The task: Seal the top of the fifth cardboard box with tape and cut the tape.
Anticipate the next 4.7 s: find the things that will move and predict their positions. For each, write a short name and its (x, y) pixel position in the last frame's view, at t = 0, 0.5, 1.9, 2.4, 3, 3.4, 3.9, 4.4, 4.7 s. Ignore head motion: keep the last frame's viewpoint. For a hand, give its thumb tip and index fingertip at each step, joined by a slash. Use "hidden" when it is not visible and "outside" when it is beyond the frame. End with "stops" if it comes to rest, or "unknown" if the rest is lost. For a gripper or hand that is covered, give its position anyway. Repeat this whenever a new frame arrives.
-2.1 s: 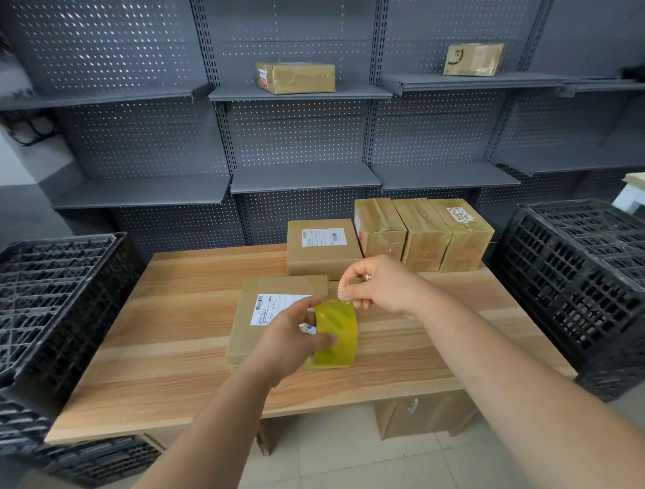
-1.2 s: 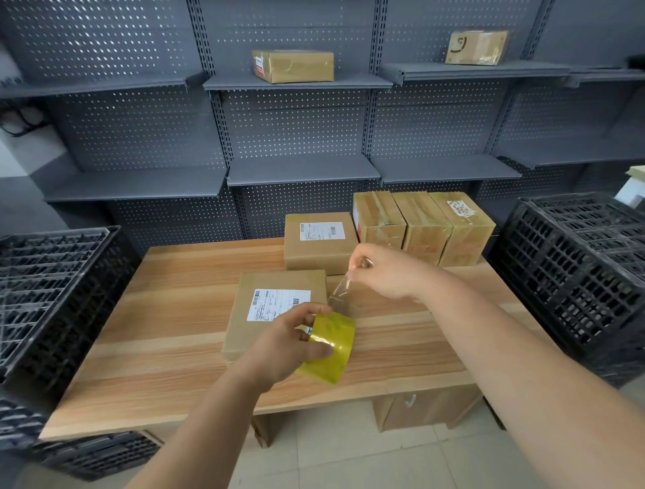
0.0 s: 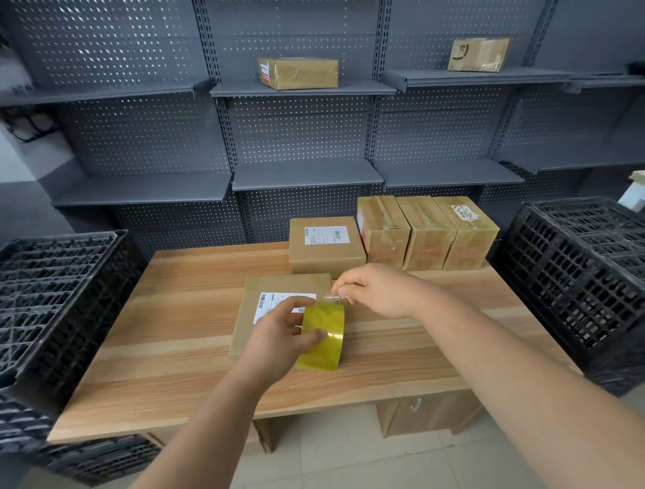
yellow tape roll: (321, 336) (319, 337) (322, 334) (318, 335) (310, 332) (308, 327) (306, 327) (311, 351) (315, 368)
left hand: (324, 332)/(317, 305) (329, 319)/(322, 302) (330, 338)/(320, 308) (318, 346)/(317, 307) (309, 341)/(309, 296) (307, 337)/(306, 292) (304, 337)/(301, 289) (315, 340)/(306, 312) (317, 347)/(315, 332)
right hand: (338, 288)/(326, 293) (341, 266)/(336, 283) (345, 272)/(340, 247) (333, 267)/(330, 239) (334, 319)/(312, 238) (328, 310)/(322, 303) (327, 307)/(311, 280) (325, 310)/(325, 317) (332, 305)/(332, 313)

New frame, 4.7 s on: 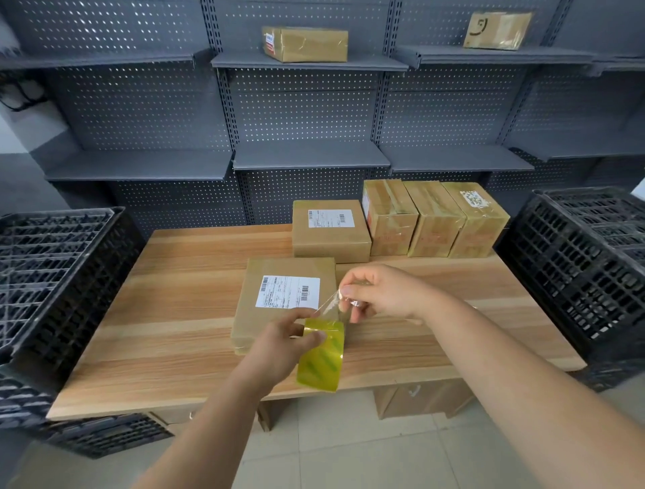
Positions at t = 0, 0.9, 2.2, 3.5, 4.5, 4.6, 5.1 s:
yellow tape roll: (321, 355) (358, 363) (340, 379) (341, 366) (342, 367) (342, 368) (343, 361)
left hand: (324, 334)/(322, 317) (364, 348)/(352, 334) (345, 373)/(337, 351) (351, 353)/(342, 346) (340, 329)/(332, 342) (339, 333)/(327, 343) (346, 312)/(340, 315)
right hand: (342, 291)/(342, 299) (361, 310)/(363, 301) (337, 302)/(337, 295) (335, 302)/(341, 297) (352, 289)/(341, 283) (350, 290)/(346, 279) (363, 293)/(361, 285)

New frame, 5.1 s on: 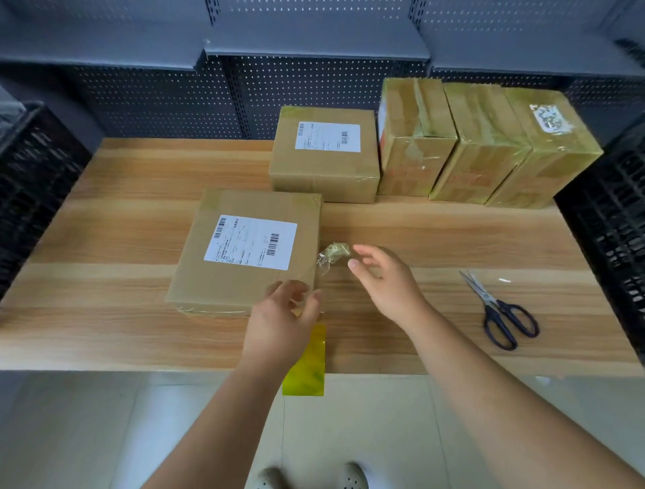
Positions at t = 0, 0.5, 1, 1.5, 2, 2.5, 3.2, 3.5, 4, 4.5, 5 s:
yellow tape roll: (305, 363) (305, 363) (305, 363) (305, 363) (305, 360) (305, 362) (304, 365) (303, 365) (301, 367) (303, 372) (325, 427)
blue-handled scissors: (497, 308) (505, 308) (487, 305) (400, 312) (387, 318) (383, 327) (368, 333) (360, 330) (405, 321) (313, 274) (326, 308)
flat cardboard box with white shipping label: (248, 250) (248, 250) (248, 250) (248, 250) (248, 250) (248, 250) (248, 250) (248, 250) (248, 250) (250, 256) (258, 296)
left hand: (317, 291)/(310, 292) (459, 303)/(445, 278) (450, 303)/(436, 274) (285, 283)/(285, 290) (301, 306)/(289, 320) (312, 343)/(297, 321) (311, 351)/(299, 325) (310, 351)/(296, 325) (310, 350)/(295, 326) (310, 350)/(295, 327) (332, 404)/(313, 377)
right hand: (350, 259)/(351, 245) (514, 315)/(517, 306) (496, 315)/(505, 309) (398, 333)/(407, 321) (384, 336)/(389, 327) (382, 345)/(388, 338) (367, 350)/(376, 343) (361, 341)/(369, 338) (400, 342)/(417, 330) (295, 299)/(325, 279) (312, 341)/(340, 316)

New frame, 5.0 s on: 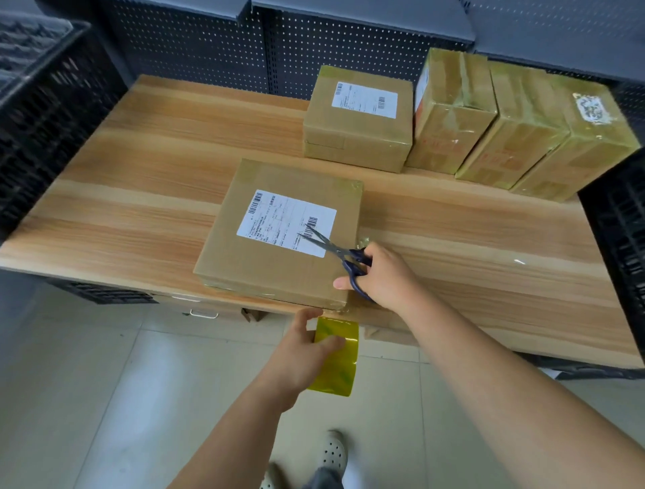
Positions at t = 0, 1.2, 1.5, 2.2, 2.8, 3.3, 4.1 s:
yellow tape roll: (335, 357) (331, 371) (332, 374) (324, 376) (323, 378) stops
blue-handled scissors: (346, 256) (414, 282) (425, 360) (378, 352) (379, 350) (379, 349) (383, 356)
flat cardboard box with white shipping label: (283, 233) (292, 263) stops
left hand: (343, 337)/(328, 314) (334, 356)/(330, 333) (334, 350)/(329, 333) (329, 353)/(320, 335) (325, 342)/(323, 336) (313, 327)/(318, 336) (314, 325)/(319, 332)
right hand: (331, 280)/(360, 263) (396, 312)/(416, 296) (421, 383)/(428, 379) (376, 368)/(383, 362) (381, 376)/(394, 362) (384, 379)/(401, 361) (384, 383)/(406, 369)

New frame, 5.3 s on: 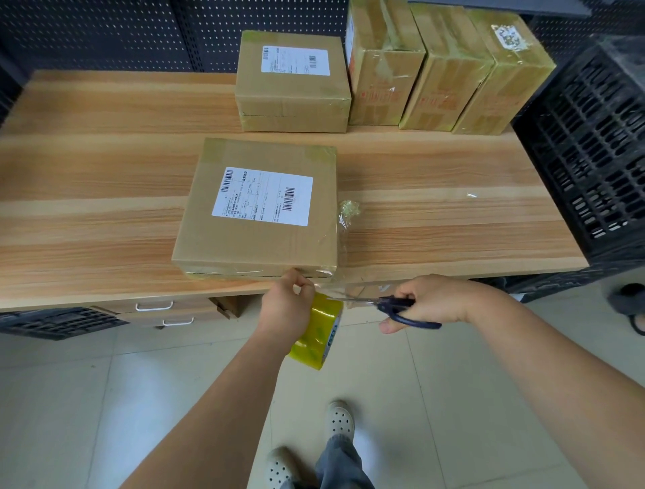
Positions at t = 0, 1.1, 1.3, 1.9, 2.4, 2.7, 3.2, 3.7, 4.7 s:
yellow tape roll: (317, 332) (285, 349) (282, 349) (281, 349) (263, 332) (272, 339) (276, 349) (276, 346) (291, 337)
blue-handled scissors: (382, 303) (340, 326) (337, 326) (342, 325) (397, 339) (412, 308) (319, 220) (320, 212) (366, 317)
flat cardboard box with white shipping label: (259, 209) (259, 209) (259, 209) (259, 209) (259, 209) (259, 209) (253, 207) (257, 203) (273, 204)
left hand: (302, 280)/(306, 288) (282, 314)/(280, 303) (279, 314)/(276, 303) (282, 311)/(279, 297) (271, 297)/(270, 282) (282, 306)/(284, 292) (276, 317)/(277, 299) (278, 310)/(279, 300) (287, 290)/(290, 296)
right hand: (382, 326)/(406, 315) (330, 345)/(358, 342) (327, 347)/(351, 345) (331, 345)/(351, 344) (384, 363)/(423, 353) (404, 329)/(431, 335) (288, 249)/(330, 236) (295, 243)/(332, 230) (363, 336)/(372, 343)

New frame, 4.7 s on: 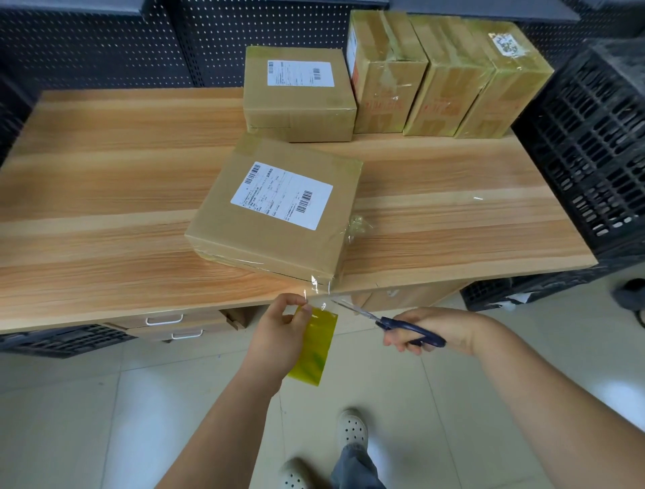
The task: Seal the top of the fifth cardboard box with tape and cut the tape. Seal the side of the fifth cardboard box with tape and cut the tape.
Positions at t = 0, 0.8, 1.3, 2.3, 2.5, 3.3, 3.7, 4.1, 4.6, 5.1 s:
yellow tape roll: (313, 346) (312, 346) (299, 347) (361, 375) (413, 356) (422, 201) (430, 209) stops
blue-handled scissors: (384, 323) (361, 313) (379, 315) (474, 233) (485, 227) stops
flat cardboard box with white shipping label: (277, 209) (277, 209) (277, 209) (277, 209) (277, 209) (277, 209) (277, 209) (269, 210) (266, 206) (264, 205)
left hand: (307, 299)/(310, 304) (299, 294)/(302, 304) (293, 297)/(301, 302) (366, 364)/(373, 336) (413, 341)/(418, 317) (445, 214)/(458, 191) (393, 213)/(389, 207) (321, 233)/(309, 206) (344, 257)/(339, 229) (325, 257)/(334, 219)
right hand: (386, 342)/(392, 349) (358, 330)/(369, 337) (375, 351)/(403, 327) (475, 242)/(488, 246) (475, 231)/(469, 234) (490, 263)/(495, 235) (427, 265)/(420, 254) (354, 217)/(351, 205) (349, 271)/(352, 267) (342, 264)/(352, 263)

